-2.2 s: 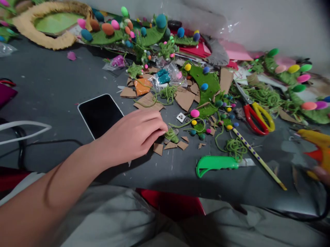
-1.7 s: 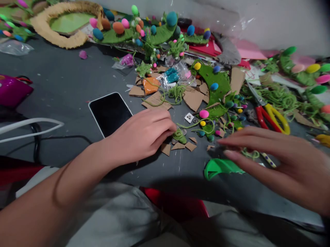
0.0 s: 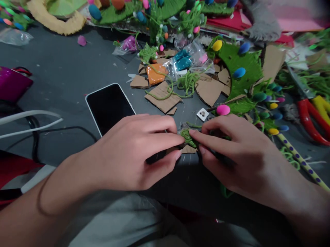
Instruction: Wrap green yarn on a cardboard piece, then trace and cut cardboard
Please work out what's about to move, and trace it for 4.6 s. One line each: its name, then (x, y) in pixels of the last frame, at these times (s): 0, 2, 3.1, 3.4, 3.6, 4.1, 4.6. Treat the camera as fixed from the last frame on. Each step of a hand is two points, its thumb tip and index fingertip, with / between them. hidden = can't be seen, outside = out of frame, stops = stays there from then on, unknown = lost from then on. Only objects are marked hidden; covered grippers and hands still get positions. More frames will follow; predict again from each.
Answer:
small cardboard star wrapped in green yarn: (188, 137) (186, 136) (186, 137) (186, 136) (186, 134) (189, 130) (189, 127)
left hand: (174, 152)/(179, 151) (183, 149)/(182, 121) (179, 148)/(174, 134) (181, 151)/(175, 133) (181, 146)/(173, 133) (179, 137)/(173, 127) (178, 134)/(175, 122)

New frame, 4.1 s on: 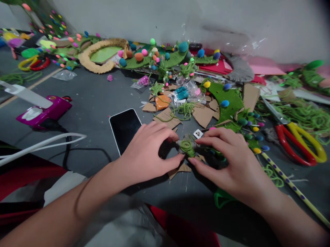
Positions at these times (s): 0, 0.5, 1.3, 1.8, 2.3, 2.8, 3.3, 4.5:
small cardboard star wrapped in green yarn: (187, 147) (187, 144) (188, 143) (189, 146) (189, 146) (191, 169) (188, 168) (187, 149)
left hand: (180, 152)/(175, 144) (179, 150)/(177, 140) (182, 150)/(178, 140) (184, 151)/(176, 150) (184, 151)/(176, 152) (184, 171)/(189, 160) (185, 172)/(186, 161) (183, 159)/(174, 152)
right hand: (194, 157)/(197, 143) (194, 157)/(197, 137) (199, 152)/(200, 142) (195, 152)/(197, 148) (196, 152)/(197, 148) (207, 168)/(183, 163) (196, 165)/(189, 165) (199, 154)/(191, 150)

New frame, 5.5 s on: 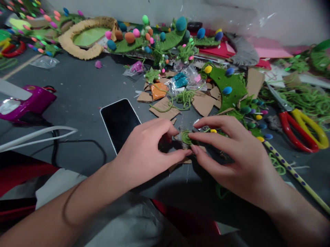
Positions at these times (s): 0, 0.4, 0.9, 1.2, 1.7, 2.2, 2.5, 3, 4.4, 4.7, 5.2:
small cardboard star wrapped in green yarn: (186, 139) (187, 137) (183, 133) (183, 131) (184, 134) (178, 139) (177, 141) stops
left hand: (183, 148)/(172, 144) (184, 148)/(172, 143) (184, 145)/(170, 139) (187, 143)/(169, 136) (184, 145)/(173, 138) (179, 151)/(166, 134) (180, 156)/(168, 135) (175, 139)/(177, 143) (171, 135)/(176, 142) (174, 136)/(177, 141) (168, 137)/(173, 140)
right hand: (197, 145)/(190, 140) (198, 148)/(190, 134) (197, 153)/(184, 137) (198, 156)/(184, 135) (198, 153)/(188, 135) (194, 155)/(183, 139) (194, 157)/(181, 141) (193, 158)/(180, 143) (194, 153)/(183, 144) (193, 155)/(182, 146) (191, 153)/(181, 143)

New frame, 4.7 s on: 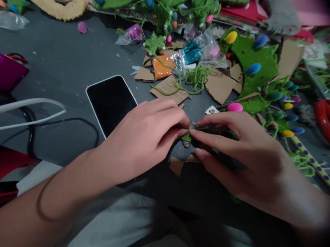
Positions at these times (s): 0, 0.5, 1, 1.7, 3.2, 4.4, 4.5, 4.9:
left hand: (182, 126)/(184, 132) (174, 127)/(181, 132) (178, 150)/(174, 156) (184, 157)/(183, 148) (185, 158)/(185, 136) (179, 150)/(180, 142) (177, 150)/(179, 142) (176, 151)/(178, 143)
right hand: (204, 150)/(191, 139) (202, 148)/(190, 136) (204, 149)/(190, 139) (203, 149)/(192, 138) (203, 149)/(190, 137) (202, 155)/(194, 148) (204, 156)/(195, 149) (204, 153)/(191, 141)

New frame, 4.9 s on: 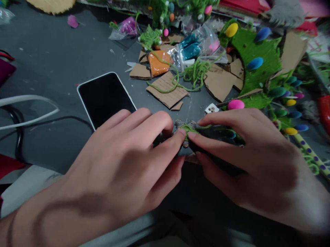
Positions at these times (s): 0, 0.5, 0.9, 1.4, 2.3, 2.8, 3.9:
left hand: (174, 152)/(177, 143) (177, 151)/(178, 143) (168, 138)/(172, 130) (171, 144)/(172, 146) (172, 141)/(188, 113) (171, 138)/(187, 116) (176, 134)/(181, 102)
right hand: (203, 153)/(190, 141) (203, 152)/(187, 133) (202, 152)/(188, 134) (202, 153)/(187, 135) (203, 151)/(188, 135) (203, 151)/(187, 135) (208, 149)/(191, 127)

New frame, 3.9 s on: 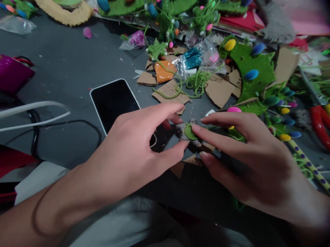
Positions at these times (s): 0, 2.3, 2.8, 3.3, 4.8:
small cardboard star wrapped in green yarn: (190, 132) (206, 134) (205, 133) (205, 135) (212, 124)
right hand: (208, 151)/(193, 130) (220, 134)/(208, 131) (224, 136)/(211, 131) (219, 134)/(209, 132) (228, 133)/(215, 125)

